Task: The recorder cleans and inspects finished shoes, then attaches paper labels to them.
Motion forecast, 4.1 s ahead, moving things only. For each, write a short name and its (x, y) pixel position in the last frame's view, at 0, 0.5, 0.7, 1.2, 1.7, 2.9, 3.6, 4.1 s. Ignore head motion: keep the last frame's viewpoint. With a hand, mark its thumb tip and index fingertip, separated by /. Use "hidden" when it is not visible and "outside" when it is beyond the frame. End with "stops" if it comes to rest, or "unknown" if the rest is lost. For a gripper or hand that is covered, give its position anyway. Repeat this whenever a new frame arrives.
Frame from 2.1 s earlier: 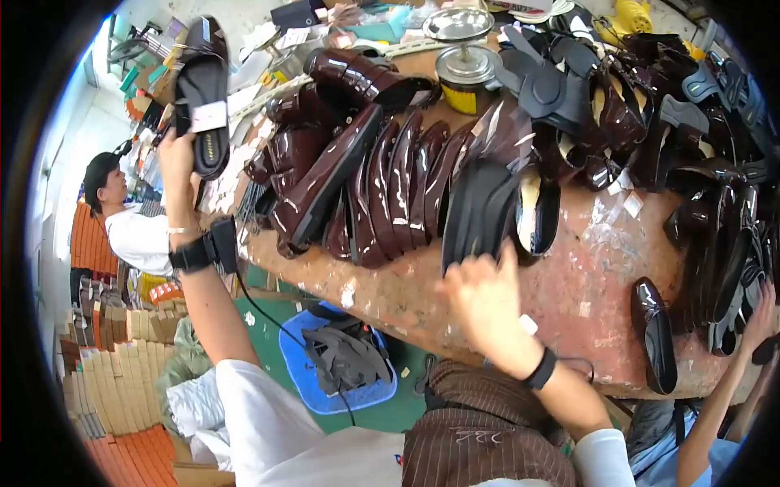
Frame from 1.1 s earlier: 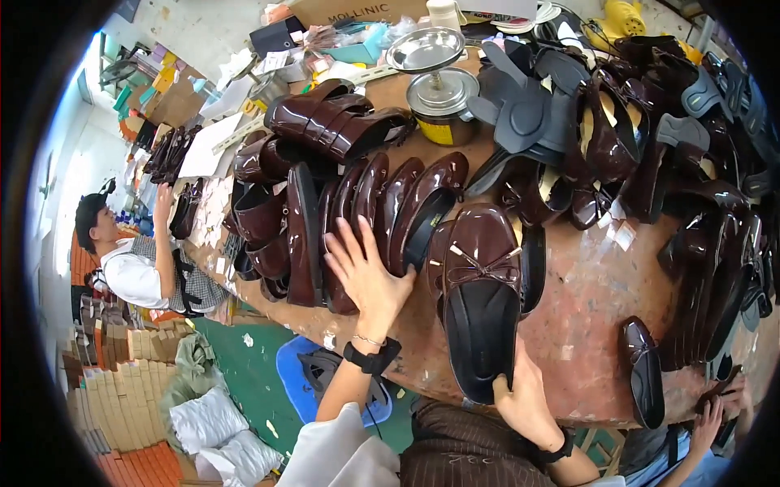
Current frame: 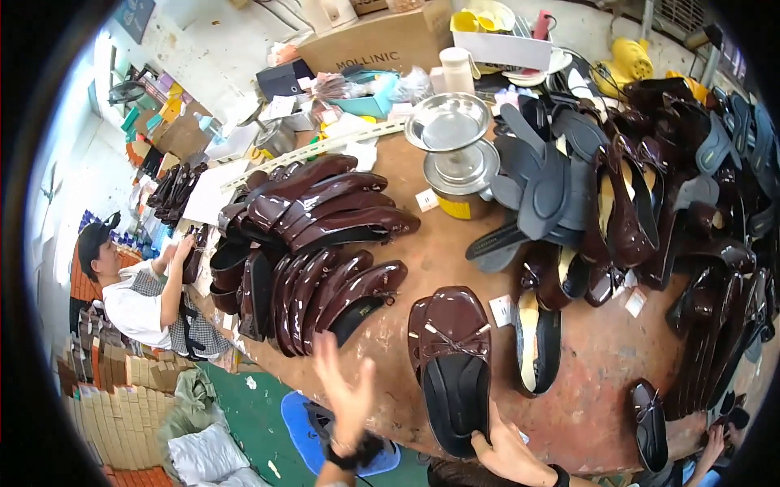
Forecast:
nested stack of burgundy bow loafers: (451, 365) (458, 368) (443, 376) (443, 376) (455, 367) (391, 350) (358, 342) (376, 348)
bunch of gray insoles: (542, 183) (542, 183) (542, 183) (546, 176) (742, 144) (694, 186) stops
burgundy bow loafer pair: (648, 424) (648, 424) (648, 424) (648, 424) (648, 424) (644, 406) (634, 413) (652, 372)
left hand: (369, 362)/(331, 334) (382, 140)/(371, 139) (401, 155)/(395, 151) (412, 247)/(409, 225) (455, 411)/(422, 362) (364, 409)/(366, 387) (339, 390)/(342, 376) (360, 391)/(359, 386)
right hand: (468, 435)/(487, 385) (497, 438)/(494, 404) (568, 406)/(558, 373) (547, 222)/(536, 166) unknown

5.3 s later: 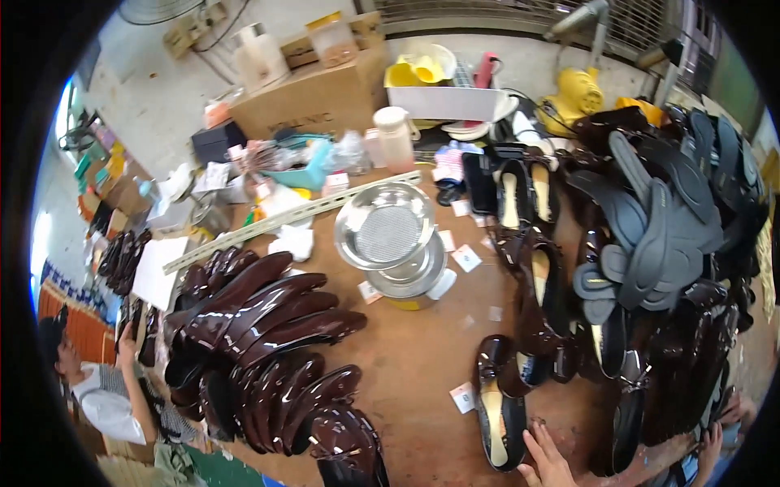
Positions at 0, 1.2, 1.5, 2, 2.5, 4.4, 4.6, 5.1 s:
nested stack of burgundy bow loafers: (347, 448) (382, 443) (376, 449) (382, 443) (365, 448) hidden hidden hidden
bunch of gray insoles: (652, 231) (652, 231) (652, 231) (652, 231) (652, 231) (715, 212) (728, 223) (665, 237)
left hand: outside/(340, 486) (366, 483)/(353, 461) (367, 469)/(357, 449) (363, 470)/(353, 450) (341, 481)/(339, 470) unknown
right hand: (525, 466)/(530, 432) (550, 446)/(549, 429) (565, 422)/(566, 392) (608, 379)/(602, 359) (561, 239)/(573, 232) (733, 271)/(736, 254) (741, 284)/(745, 262) (619, 361)/(614, 339)

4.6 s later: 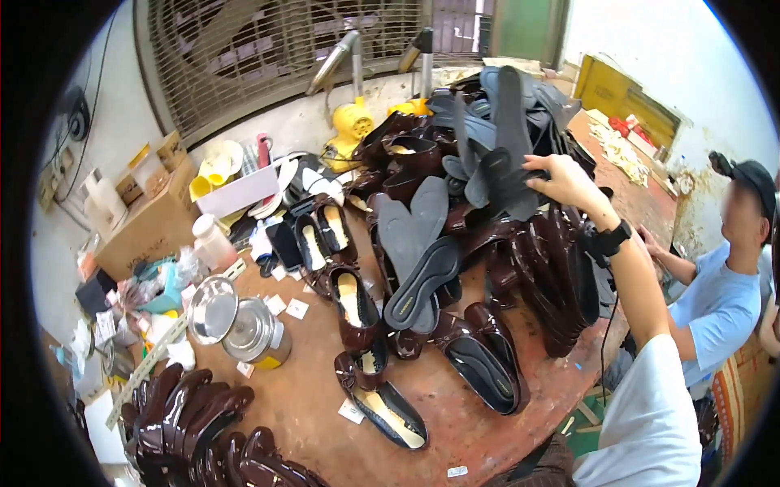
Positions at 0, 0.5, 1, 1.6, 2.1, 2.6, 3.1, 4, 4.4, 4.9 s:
bunch of gray insoles: (494, 152) (433, 201) stops
white cleaning cloth: hidden hidden hidden (452, 337) (465, 300) (466, 296) (426, 444) (420, 442) (424, 465) (424, 483)
right hand: (525, 187)/(520, 169) (430, 319)/(413, 307) (581, 186)/(562, 181) (481, 280)/(466, 279) (481, 273)/(487, 273) (488, 273)/(485, 277) outside (457, 404)/(431, 399) (438, 441)/(414, 437) (434, 459)/(398, 446)

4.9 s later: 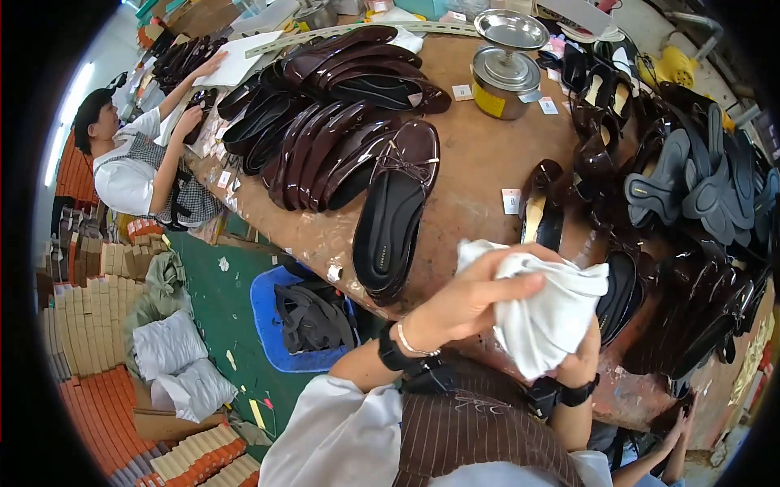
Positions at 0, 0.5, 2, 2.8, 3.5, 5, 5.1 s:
white cleaning cloth: (542, 304) (522, 262) hidden hidden hidden (510, 220) (510, 220)
small black device: hidden hidden hidden hidden hidden (619, 339) (596, 283)
left hand: (539, 275)/(558, 256) (493, 272)/(465, 219) (545, 254)/(538, 223) (537, 228)/(524, 190) (724, 415)/(745, 383) (628, 335)/(634, 327) (599, 277)/(603, 269)
right hand: (581, 296)/(554, 258) (544, 264)/(541, 240) unknown

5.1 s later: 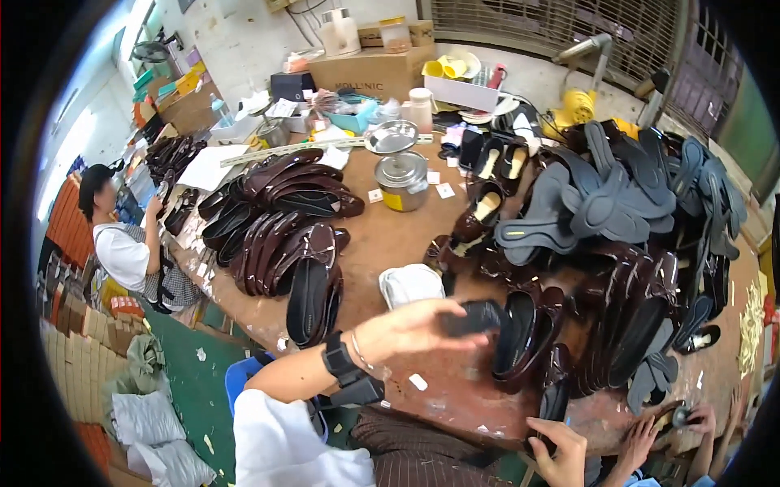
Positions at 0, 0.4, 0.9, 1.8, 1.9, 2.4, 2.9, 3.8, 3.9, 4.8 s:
nested stack of burgundy bow loafers: (314, 286) (314, 286) (314, 286) (356, 294) (351, 307) (354, 321) (365, 308) (298, 276) (307, 282) (278, 234)
white cleaning cloth: (411, 286) (411, 286) (411, 286) (354, 302) (358, 298) (367, 262) (425, 321) (291, 326) (289, 338) (300, 348)
left hand: (467, 312)/(483, 307) (453, 140)/(445, 123) (272, 288)/(268, 276) (378, 347)/(323, 311) (375, 356)/(320, 314) (274, 325)/(301, 310) (376, 347)/(320, 300) (307, 343)/(331, 330) (311, 345)/(340, 337) (276, 304)/(273, 290)
right hand: (538, 440)/(539, 423) (503, 413)/(498, 397) (410, 319)/(423, 289) (355, 330)/(341, 309) (375, 316)/(354, 297) (364, 296)/(346, 275) (445, 332)/(439, 310) (312, 364)/(289, 352) (311, 364)/(288, 356) (341, 382)/(310, 360)

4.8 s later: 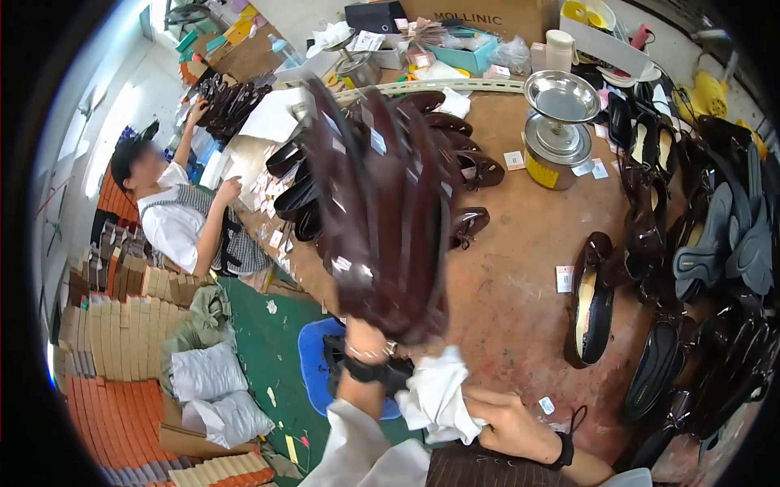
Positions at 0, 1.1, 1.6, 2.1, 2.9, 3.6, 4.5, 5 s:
burgundy bow loafer pair: (658, 365) (658, 365) (652, 368) (658, 379) (613, 347) (519, 329) (486, 346) (479, 348)
burgundy bow loafer pair: (658, 438) (656, 428) (715, 432) (680, 381) (590, 303) (544, 316) (521, 357) (512, 352)
burgundy bow loafer pair: hidden (742, 386) (742, 386) (742, 386) (740, 367) (574, 320) (556, 380) (542, 389)
white cleaning cloth: (436, 396) (588, 406) (588, 406) (588, 406) (588, 406) hidden (662, 377) (536, 353)
left hand: (384, 309)/(377, 288) (505, 294)/(513, 274) (620, 391)/(637, 360) (650, 393)/(644, 364) (549, 383)/(554, 339) (481, 400)/(475, 332) (488, 398)/(457, 333) (503, 401)/(452, 341)
right hand: (482, 428)/(450, 410) (640, 464)/(653, 456) (661, 477)/(678, 460) (625, 431)/(649, 409) (725, 395)/(735, 394) (572, 394)/(596, 361) (668, 367)/(677, 351) (525, 368)/(522, 351)

